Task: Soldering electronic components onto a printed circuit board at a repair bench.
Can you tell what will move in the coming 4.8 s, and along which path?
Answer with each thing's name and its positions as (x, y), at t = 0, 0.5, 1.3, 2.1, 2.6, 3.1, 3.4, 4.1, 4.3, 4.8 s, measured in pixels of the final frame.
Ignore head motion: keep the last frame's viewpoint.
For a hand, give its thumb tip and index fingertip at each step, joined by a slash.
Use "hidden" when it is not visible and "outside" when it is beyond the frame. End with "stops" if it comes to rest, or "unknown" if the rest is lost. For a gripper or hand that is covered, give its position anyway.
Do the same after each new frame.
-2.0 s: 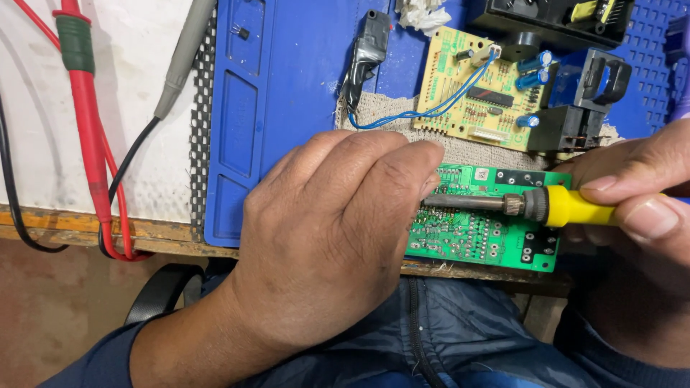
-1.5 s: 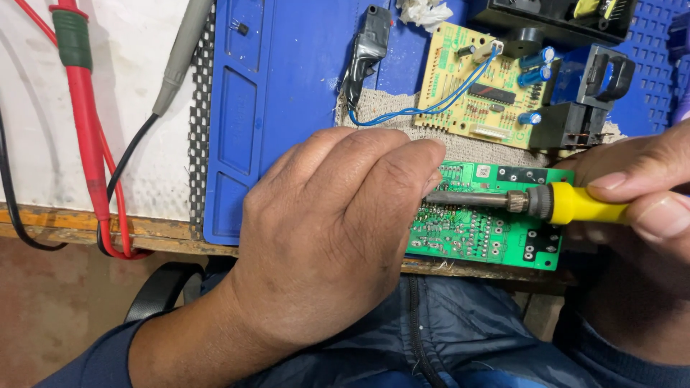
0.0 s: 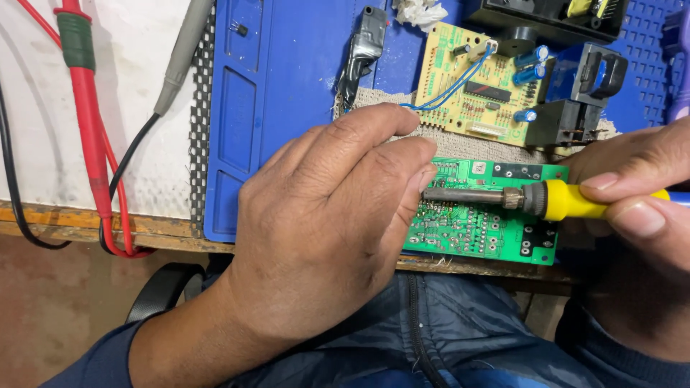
yellow and blue soldering iron: (558, 199) (559, 200) (557, 200) (558, 200) (560, 208) (578, 202) (590, 212) (570, 245) (560, 248) (555, 259)
copper desoldering braid: hidden hidden hidden hidden hidden hidden (427, 227) (407, 219) stops
left hand: (420, 169)/(423, 149) (419, 170)/(425, 146) (418, 169)/(424, 146) (408, 176)/(426, 147) (398, 183)/(425, 165) (418, 209)/(423, 190) (441, 256)/(426, 233) (431, 241)/(412, 247) (429, 244)/(412, 244) (432, 248)/(414, 240)
right hand: (627, 207)/(596, 191) (628, 209)/(597, 192) (628, 210)/(596, 192) (643, 206)/(610, 186) (637, 217)/(606, 195) (661, 220)/(623, 196) (683, 222)/(643, 208) (665, 274)/(616, 240) (639, 278)/(594, 248) (621, 298)/(585, 258)

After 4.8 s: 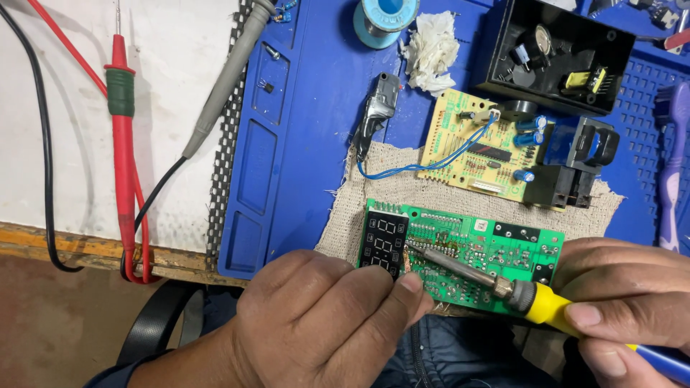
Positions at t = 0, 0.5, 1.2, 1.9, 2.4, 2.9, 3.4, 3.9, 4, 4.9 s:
yellow and blue soldering iron: (544, 305) (542, 309) (543, 309) (544, 305) (549, 307) (549, 310) (551, 310) (553, 313) (553, 314) (597, 327)
copper desoldering braid: (406, 260) (410, 258) (412, 256) (412, 255) (416, 259) (417, 257) (418, 257) (421, 258) (422, 258) (426, 267)
left hand: (430, 292)/(414, 285) (431, 290)/(420, 280) (435, 287)/(421, 279) (438, 291)/(420, 279) (443, 300)/(430, 281) (443, 298)/(427, 278) (446, 300)/(431, 280) (449, 300)/(435, 282) (448, 301)/(437, 282) (447, 306)/(434, 288)
right hand: (604, 350)/(573, 308) (592, 351)/(562, 314) (588, 340)/(558, 324) (594, 356)/(565, 314) (606, 359)/(576, 317) (602, 356)/(567, 317) (603, 358)/(572, 317) (606, 360)/(578, 325) (603, 355)/(575, 323) (642, 366)/(617, 343)

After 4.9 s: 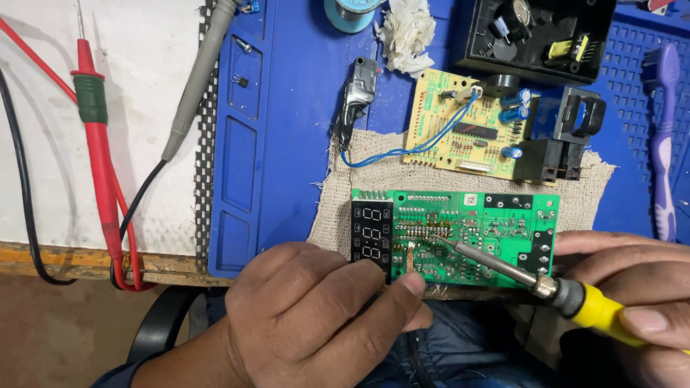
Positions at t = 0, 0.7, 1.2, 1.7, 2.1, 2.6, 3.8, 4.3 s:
yellow and blue soldering iron: (593, 308) (583, 312) (561, 308) (553, 303) stops
left hand: (433, 299)/(418, 281) (433, 307)/(416, 289) (432, 289)/(414, 276) (430, 287)/(414, 274) (430, 289)/(414, 275) (431, 288)/(413, 270) (427, 283)/(404, 274) (429, 287)/(409, 267)
right hand: (639, 346)/(614, 323) (664, 375)/(625, 327) (632, 374)/(597, 332) (615, 358)/(586, 317) (606, 356)/(580, 316) (596, 355)/(576, 332) (589, 363)/(574, 337) (583, 354)/(564, 330)

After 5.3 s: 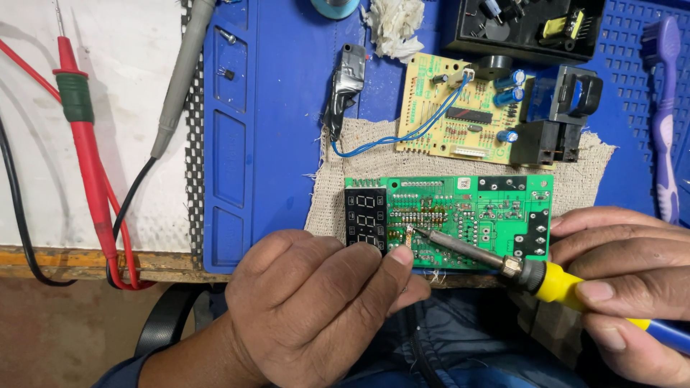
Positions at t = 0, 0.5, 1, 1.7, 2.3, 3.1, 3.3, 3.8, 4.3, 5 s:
yellow and blue soldering iron: (554, 283) (553, 283) (553, 284) (553, 284) (555, 283) (558, 278) (558, 278) (557, 285) (556, 287) (579, 295)
copper desoldering braid: (409, 236) (408, 237) (409, 236) (408, 237) (409, 237) (409, 237) (409, 237) (407, 244) (407, 246) (413, 251)
left hand: (426, 277)/(406, 255) (425, 278)/(404, 255) (425, 278)/(405, 256) (427, 275)/(405, 254) (427, 278)/(405, 256) (428, 276)/(406, 255) (427, 276)/(405, 258) (426, 284)/(404, 262) (426, 283)/(403, 264) (430, 294)/(407, 271)
right hand: (607, 334)/(580, 293) (607, 335)/(578, 294) (602, 333)/(578, 294) (605, 335)/(579, 294) (604, 334)/(580, 292) (611, 323)/(590, 279) (611, 324)/(587, 279) (611, 334)/(585, 294) (608, 339)/(585, 302) (642, 349)/(622, 312)

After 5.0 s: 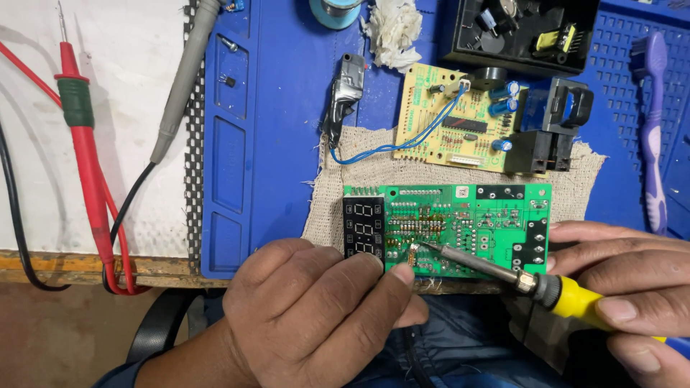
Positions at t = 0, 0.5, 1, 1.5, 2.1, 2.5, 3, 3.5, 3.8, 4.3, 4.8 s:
yellow and blue soldering iron: (570, 299) (577, 298) (575, 303) (571, 302) (584, 300) (579, 306) (533, 299) (529, 300) (524, 305) (523, 304) (527, 308)
copper desoldering braid: (412, 255) (408, 261) (407, 266) (408, 265) (410, 271) (395, 265) (391, 261) (391, 255) stops
left hand: (428, 297)/(407, 274) (431, 303)/(403, 284) (433, 315)/(401, 288) (431, 307)/(404, 286) (432, 320)/(406, 293) (424, 304)/(396, 293) (419, 294)/(396, 286) (417, 285)/(396, 278) (415, 281)/(394, 275) stops
right hand: (631, 351)/(612, 315) (642, 356)/(615, 309) (642, 359)/(610, 314) (645, 362)/(607, 313) (657, 356)/(630, 309) (656, 365)/(624, 317) (591, 355)/(567, 313) (580, 347)/(560, 316) (567, 342)/(541, 324) (562, 351)/(541, 324) (568, 353)/(546, 327)

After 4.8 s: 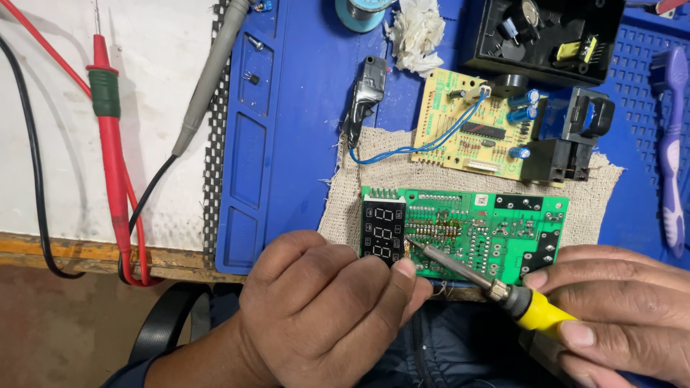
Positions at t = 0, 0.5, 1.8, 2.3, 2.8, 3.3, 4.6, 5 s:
right hand: (577, 360)/(555, 333) (554, 359)/(549, 330) (549, 355)/(544, 336) (551, 356)/(547, 340) (550, 356)/(547, 339) (553, 356)/(540, 337) (571, 353)/(550, 333) (575, 359)/(556, 335)

